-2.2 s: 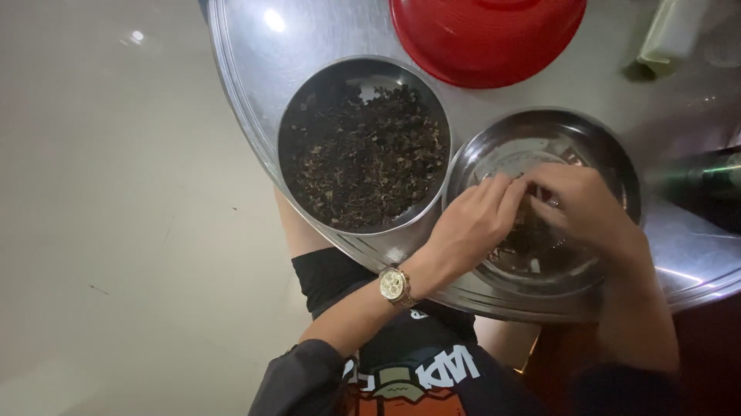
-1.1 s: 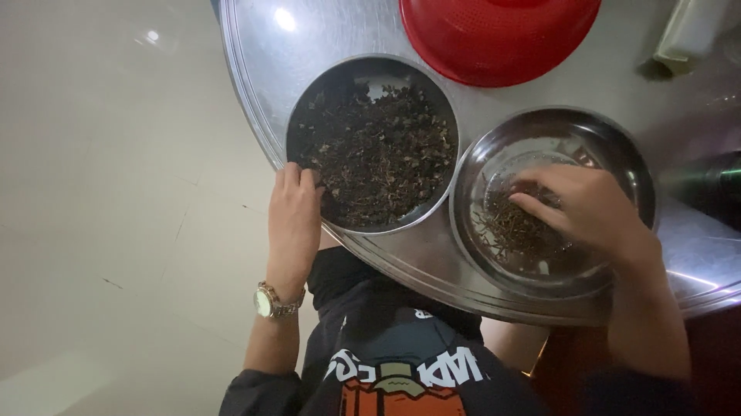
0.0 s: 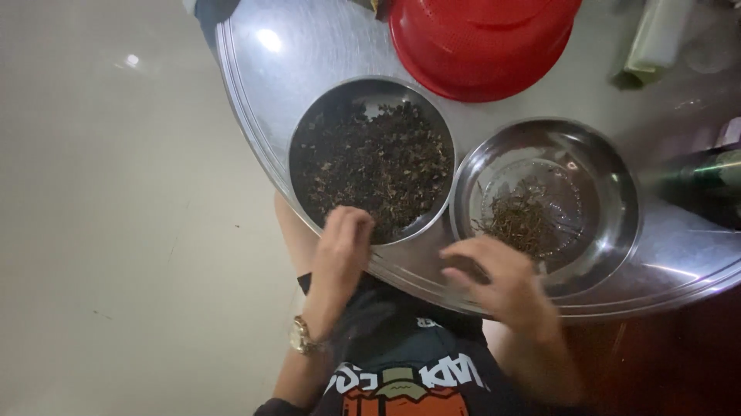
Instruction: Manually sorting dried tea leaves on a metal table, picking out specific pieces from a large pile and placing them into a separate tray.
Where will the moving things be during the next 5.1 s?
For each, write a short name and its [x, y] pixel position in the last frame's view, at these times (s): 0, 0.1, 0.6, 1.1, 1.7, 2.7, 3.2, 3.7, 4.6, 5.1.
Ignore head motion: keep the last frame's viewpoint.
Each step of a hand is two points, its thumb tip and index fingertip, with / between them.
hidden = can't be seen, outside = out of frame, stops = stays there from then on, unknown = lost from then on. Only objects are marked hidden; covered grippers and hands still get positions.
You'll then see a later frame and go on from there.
dried tea leaf piece: hidden [387, 230] [407, 226] hidden hidden hidden hidden hidden hidden hidden
left hand: [371, 223]/[371, 220] [389, 230]/[388, 226] [405, 229]/[401, 223] [317, 198]/[312, 200] [316, 197]/[315, 201] [422, 230]/[428, 222] [423, 229]/[433, 221] [415, 230]/[420, 218] [354, 222]/[334, 213] [362, 223]/[356, 208]
right hand: [440, 271]/[439, 257] [417, 255]/[419, 238] [410, 225]/[410, 225] [521, 227]/[533, 226] [532, 232]/[538, 231] [431, 225]/[435, 221] [436, 224]/[432, 223] [439, 217]/[437, 221] [532, 229]/[539, 236] [533, 230]/[537, 236]

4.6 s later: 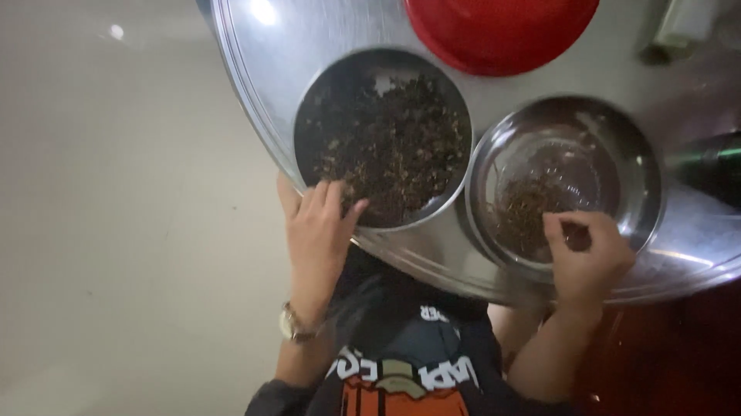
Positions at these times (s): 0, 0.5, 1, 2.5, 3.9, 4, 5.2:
left hand: [365, 204]/[344, 194] [372, 206]/[367, 190] [394, 172]/[393, 176] [401, 162]/[411, 156] [396, 162]/[401, 152] [398, 163]/[405, 152] [410, 145]/[425, 130]
right hand: [551, 213]/[558, 221] [553, 213]/[556, 220] [558, 223]/[560, 229] [562, 218]/[562, 215] [528, 219]/[532, 216] [525, 219]/[529, 217] [536, 216]/[541, 215]

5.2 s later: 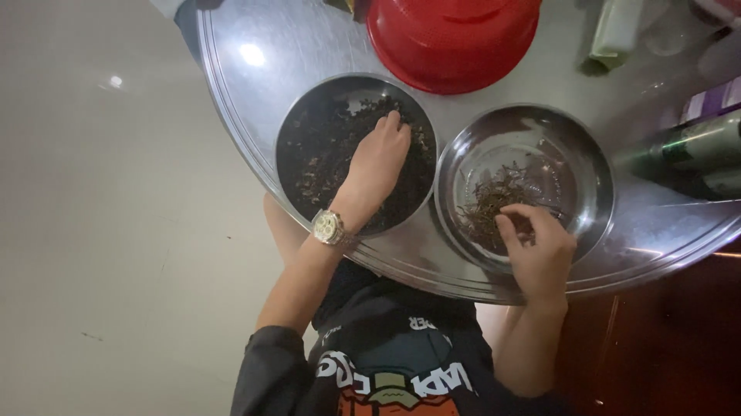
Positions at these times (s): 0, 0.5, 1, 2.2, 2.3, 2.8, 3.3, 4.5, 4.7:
left hand: [383, 158]/[394, 143] [384, 172]/[403, 145] [393, 181]/[393, 184] [365, 173]/[364, 159] [362, 170]/[362, 161] [362, 166]/[357, 166] [375, 181]/[367, 163] [463, 226]/[472, 226] [467, 228]/[476, 218]
right hand: [499, 212]/[504, 211] [501, 216]/[507, 215] [476, 221]/[482, 215] [493, 220]/[507, 207] [495, 219]/[506, 209] [496, 219]/[503, 214] [490, 220]/[496, 214] [475, 224]/[481, 224] [492, 222]/[495, 224]

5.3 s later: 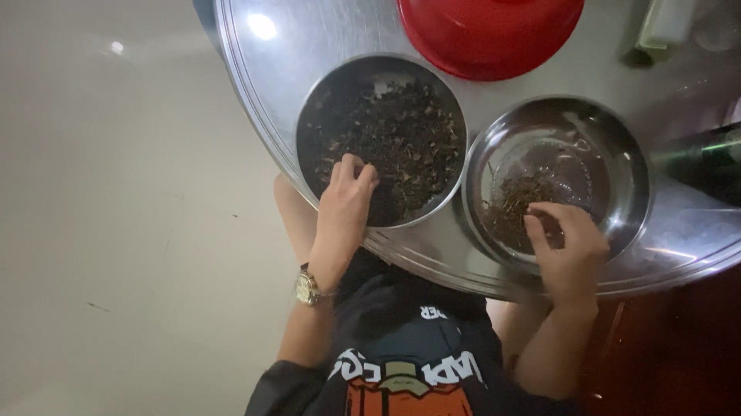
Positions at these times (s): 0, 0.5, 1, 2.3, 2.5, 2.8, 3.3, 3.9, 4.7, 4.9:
left hand: [376, 183]/[369, 183] [387, 181]/[372, 181] [382, 179]/[373, 179] [382, 178]/[372, 172] [387, 173]/[377, 161] [389, 173]/[392, 164] [382, 182]/[385, 187] [382, 183]/[375, 189] [368, 166]/[385, 161] [368, 166]/[385, 165]
right hand: [529, 213]/[533, 208] [442, 169]/[444, 166] [413, 147]/[405, 147] [416, 159]/[407, 138] [414, 163]/[402, 142] [408, 173]/[394, 151] [418, 181]/[416, 158] [438, 269]/[442, 257] [430, 294]/[432, 289] [448, 288]/[447, 283]

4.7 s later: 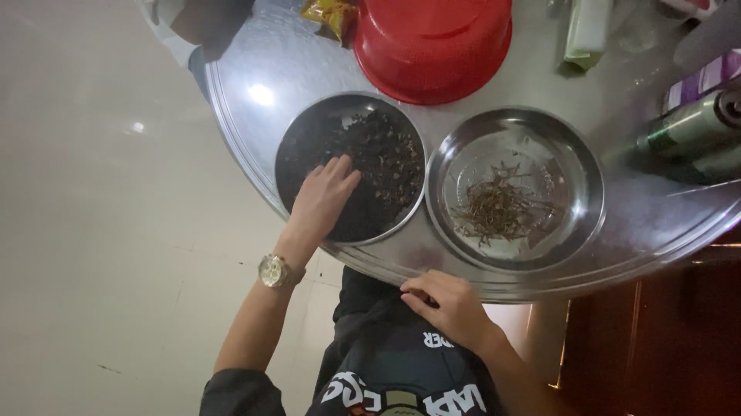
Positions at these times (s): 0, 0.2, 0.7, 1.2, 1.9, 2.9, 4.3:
dried tea leaf piece: hidden hidden [428, 216] [448, 221] hidden hidden hidden
left hand: [338, 189]/[352, 182] [338, 188]/[351, 184] [427, 225]/[430, 220] [433, 220]/[431, 214] [341, 206]/[335, 195] [345, 211]/[344, 194] [324, 202]/[337, 192]
right hand: [403, 298]/[404, 294] [415, 289]/[415, 285] [423, 223]/[425, 215] [451, 222]/[453, 224] [516, 219]/[516, 217] [500, 236]/[502, 231] [485, 237]/[487, 233]

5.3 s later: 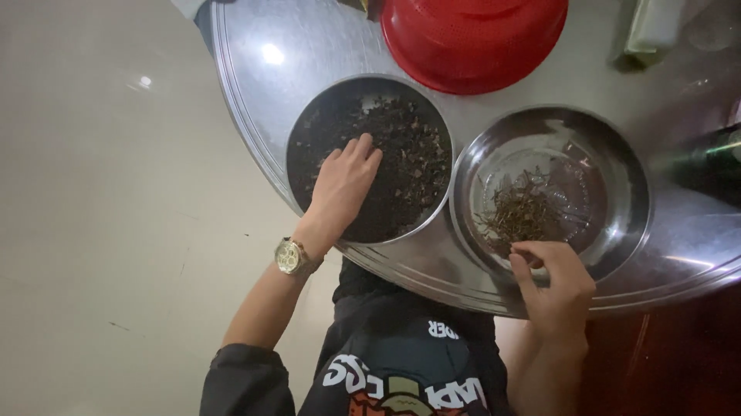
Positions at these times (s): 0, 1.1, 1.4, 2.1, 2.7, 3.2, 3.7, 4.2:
dried tea leaf piece: hidden [450, 220] [494, 241] hidden hidden hidden hidden hidden
dried tea leaf piece: hidden hidden hidden hidden hidden hidden [400, 208] [464, 232]
left hand: [352, 182]/[371, 166] [451, 228]/[443, 222] [494, 254]/[487, 246] [387, 204]/[387, 199] [378, 209]/[384, 191] [388, 194]/[377, 193] [399, 208]/[401, 205] [459, 238]/[463, 231]
right hand: [515, 253]/[516, 249] [489, 242]/[494, 234] [489, 248]/[497, 244] [540, 237]/[534, 254] [518, 245]/[521, 253] [511, 246]/[515, 251] [474, 240]/[480, 240] [468, 235]/[464, 227]

